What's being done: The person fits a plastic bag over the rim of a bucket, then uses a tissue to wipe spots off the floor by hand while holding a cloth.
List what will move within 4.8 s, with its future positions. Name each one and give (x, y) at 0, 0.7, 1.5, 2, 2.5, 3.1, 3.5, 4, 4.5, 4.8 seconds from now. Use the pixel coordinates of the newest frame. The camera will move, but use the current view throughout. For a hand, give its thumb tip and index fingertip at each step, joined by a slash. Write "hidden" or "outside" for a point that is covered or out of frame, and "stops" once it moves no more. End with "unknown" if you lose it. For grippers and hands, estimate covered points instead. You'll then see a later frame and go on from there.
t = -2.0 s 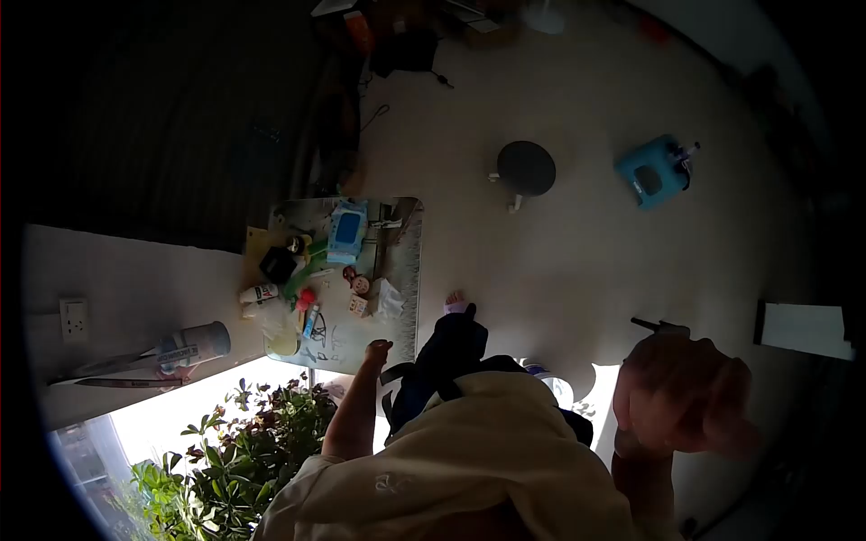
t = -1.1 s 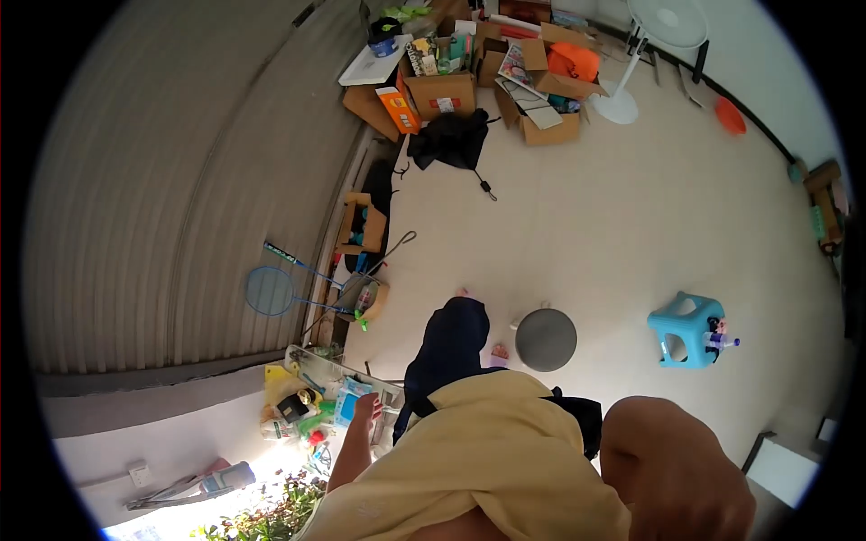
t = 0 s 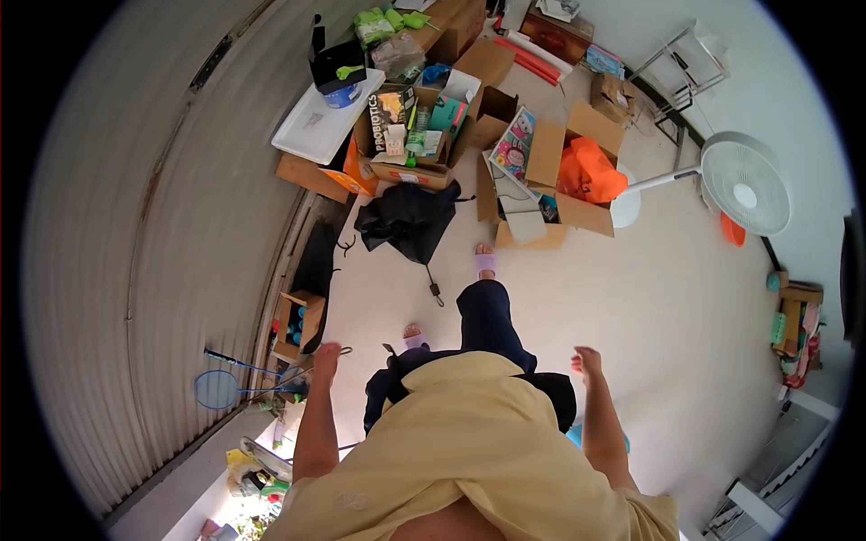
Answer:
clear plastic bag: (398, 55) (398, 55) (398, 55) (392, 58) (405, 64) outside outside stops
roll of green bags: (417, 20) (417, 20) (417, 20) (417, 20) (417, 20) (417, 20) (417, 20) (418, 16) (414, 1) (399, 42)
left hand: (341, 348)/(340, 351) (364, 299)/(365, 298) (391, 233)/(392, 243) (456, 127)/(455, 134) (453, 128)/(455, 135) (456, 113)/(456, 120) (446, 94)/(447, 100) (447, 88)/(447, 95) (438, 79)/(438, 84) (415, 31)/(404, 41)
right hand: (576, 348)/(574, 349) (567, 205)/(565, 204) (438, 61)/(440, 63) (387, 53)/(385, 48) (405, 47)/(410, 46) outside (419, 20)/(423, 19) (398, 16)/(406, 11) (409, 3)/(414, 2) (412, 39)/(405, 33)

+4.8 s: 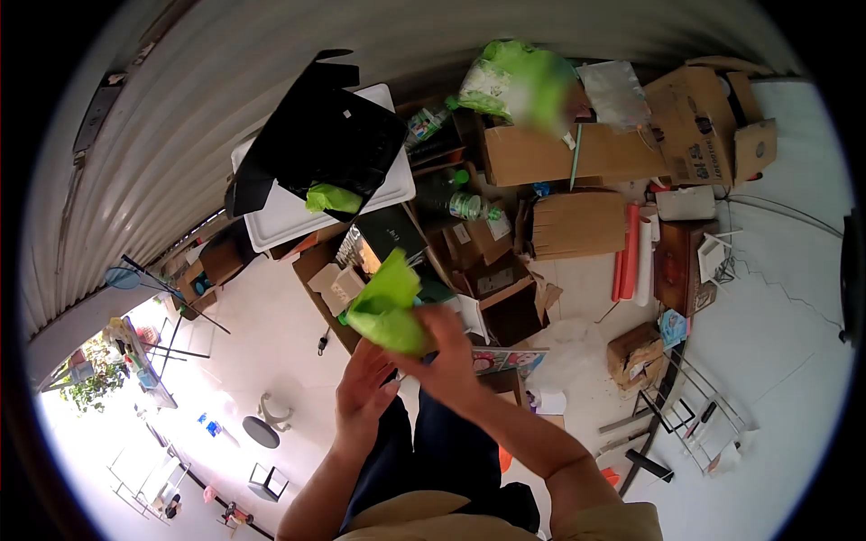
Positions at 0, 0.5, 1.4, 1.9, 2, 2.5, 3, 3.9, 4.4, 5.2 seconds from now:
roll of green bags: (388, 314) (257, 495) (212, 506) (221, 503) (223, 509) (212, 514) (196, 539) outside outside outside
left hand: (393, 379)/(380, 342) (255, 514)/(259, 475) (203, 512)/(205, 492) (205, 505)/(211, 488) (216, 516)/(215, 494) (214, 525)/(209, 500) outside/(187, 523) outside outside outside
right hand: (398, 348)/(414, 311) (264, 511)/(260, 473) outside unknown

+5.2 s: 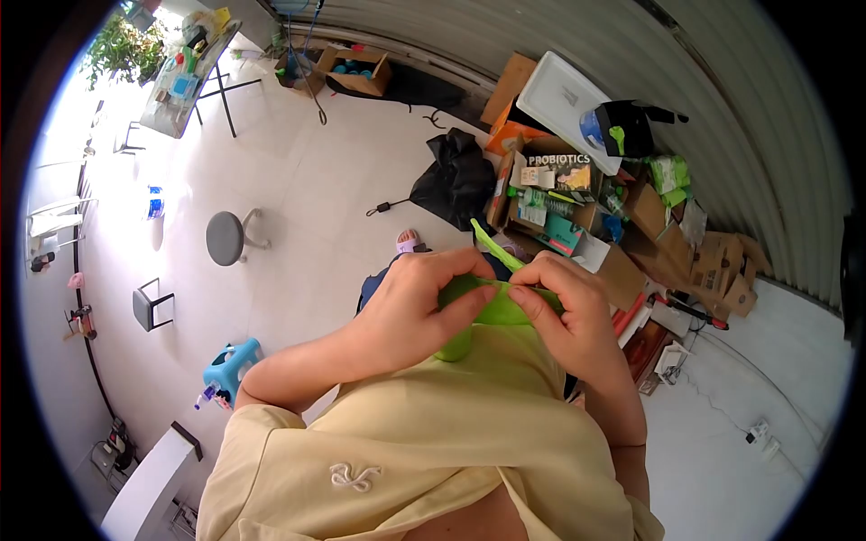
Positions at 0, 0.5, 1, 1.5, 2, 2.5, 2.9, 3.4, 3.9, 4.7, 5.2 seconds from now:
roll of green bags: (457, 322) (473, 323) (459, 301) (453, 274) (442, 220) (451, 192) (481, 188) (536, 196) (557, 198) (512, 155) (462, 123)
green plastic bag: hidden hidden (523, 273) (518, 260) (531, 254) (543, 246) (558, 253) (569, 266) (556, 271) (534, 260) (567, 250)
left hand: (479, 299)/(479, 287) (505, 288)/(505, 295) (479, 244)/(481, 263) (480, 258)/(484, 227) (476, 233)/(479, 223) (468, 184)/(474, 185) (494, 184)/(500, 183) (542, 215)/(543, 200) (559, 238)/(561, 192) (526, 178)/(512, 147) (476, 151)/(461, 120)
right hand: (516, 290)/(522, 286) (523, 292)/(528, 295) (552, 272)/(533, 277) (519, 292)/(528, 269) (527, 262)/(539, 252) (552, 244)/(563, 246) (571, 251)/(578, 254) (557, 295)/(567, 263) (542, 277)/(547, 267) (536, 274)/(534, 245) (571, 251)/(573, 234)

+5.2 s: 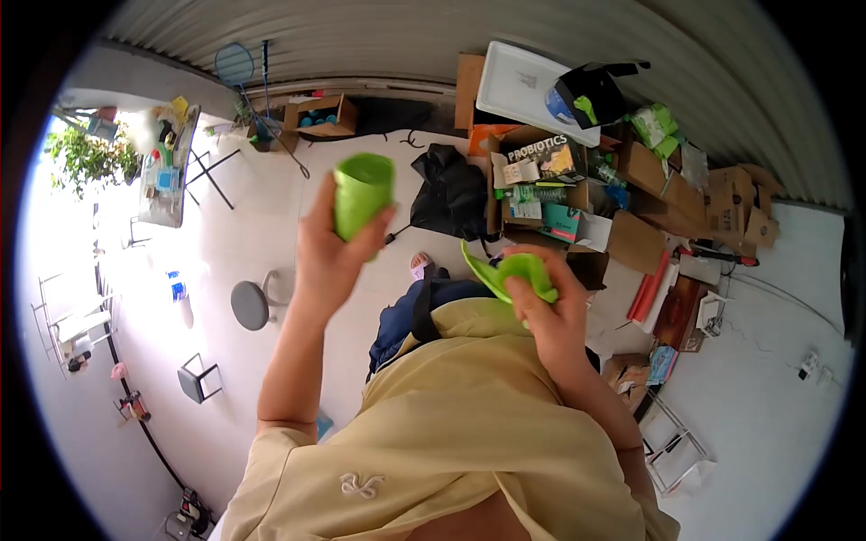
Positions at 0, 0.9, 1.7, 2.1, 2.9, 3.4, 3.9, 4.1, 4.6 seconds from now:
roll of green bags: (363, 196) (649, 198) (651, 158) stops
green plastic bag: (514, 276) (590, 218) (602, 187) (605, 188) (602, 185) (603, 163) (621, 164) (631, 178) (657, 194)
black box with open lid: (593, 95) (593, 95) (593, 95) (593, 95) (593, 95) (590, 89) (625, 108) (661, 144) (702, 162)
left hand: (390, 214)/(371, 184) (599, 236)/(589, 221) (602, 234)/(590, 229) (602, 223)/(593, 217) (597, 219)/(588, 215) (592, 219)/(584, 217) (591, 219)/(584, 217) (595, 215)/(588, 215) (598, 227)/(592, 224)
right hand: (516, 277)/(520, 256) (652, 196)/(649, 203) (649, 158)/(647, 161) (653, 164)/(650, 166) (650, 163)/(641, 166) (606, 114)/(597, 117) (635, 138)/(627, 139) (667, 173)/(658, 175) (702, 191)/(697, 188)

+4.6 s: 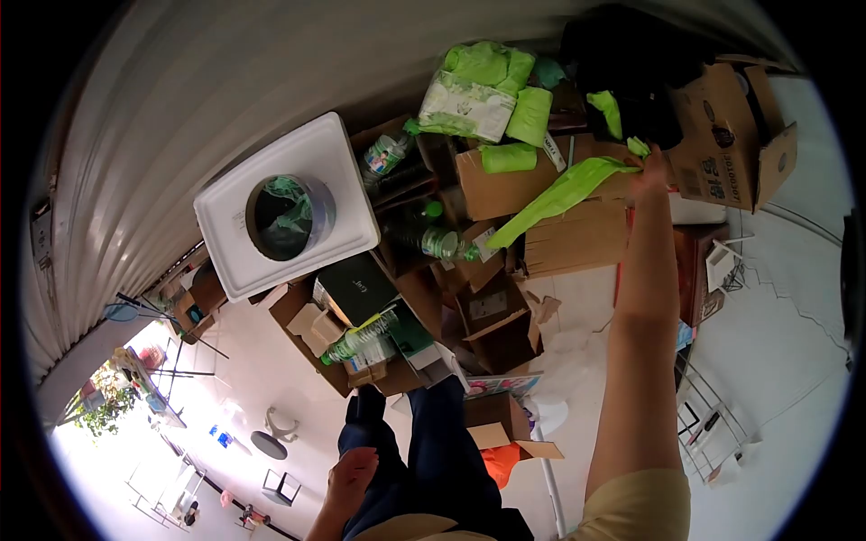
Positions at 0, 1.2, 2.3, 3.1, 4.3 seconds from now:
green plastic bag: (562, 193) outside (223, 528) (301, 514) (309, 477)
round blue tin: (290, 216) (290, 216) (290, 216) (295, 214) (636, 178)
left hand: (374, 464)/(372, 453) outside (227, 535)/(230, 532) (290, 526)/(299, 532) (292, 491)/(300, 500)
right hand: (647, 142)/(637, 140) outside (271, 509)/(276, 498) (319, 244)/(322, 227) (627, 203)/(624, 199)

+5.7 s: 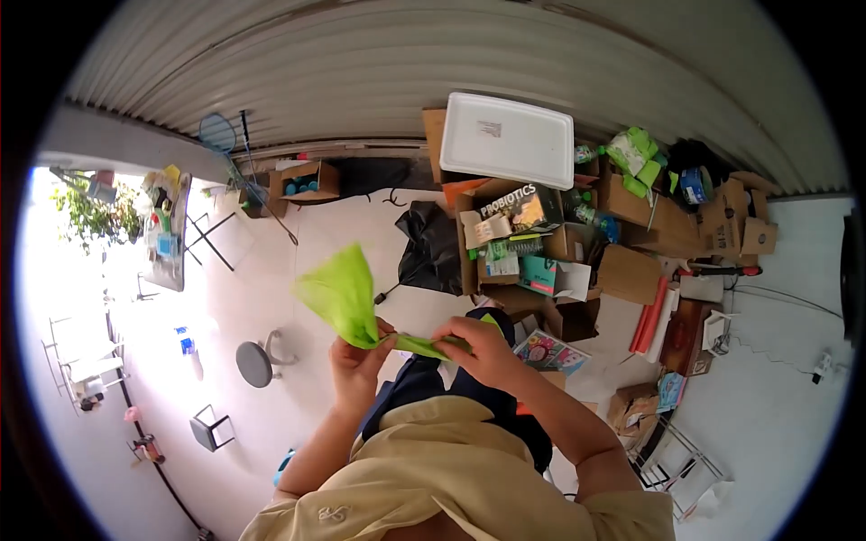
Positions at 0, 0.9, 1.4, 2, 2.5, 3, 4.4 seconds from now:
green plastic bag: (352, 304) (228, 442) (226, 455) (210, 445) (212, 448) (188, 429) (186, 452)
left hand: (395, 341)/(388, 330) (241, 439)/(232, 440) (237, 457)/(223, 449) (191, 453)/(193, 441) (195, 471)/(198, 461) (172, 465)/(172, 448) (204, 484)/(202, 478)
right hand: (441, 348)/(437, 336) (246, 480)/(212, 435) (240, 454)/(238, 446) (211, 461)/(208, 415) (196, 371)/(197, 370) (209, 396)/(210, 385) (174, 379)/(170, 372)

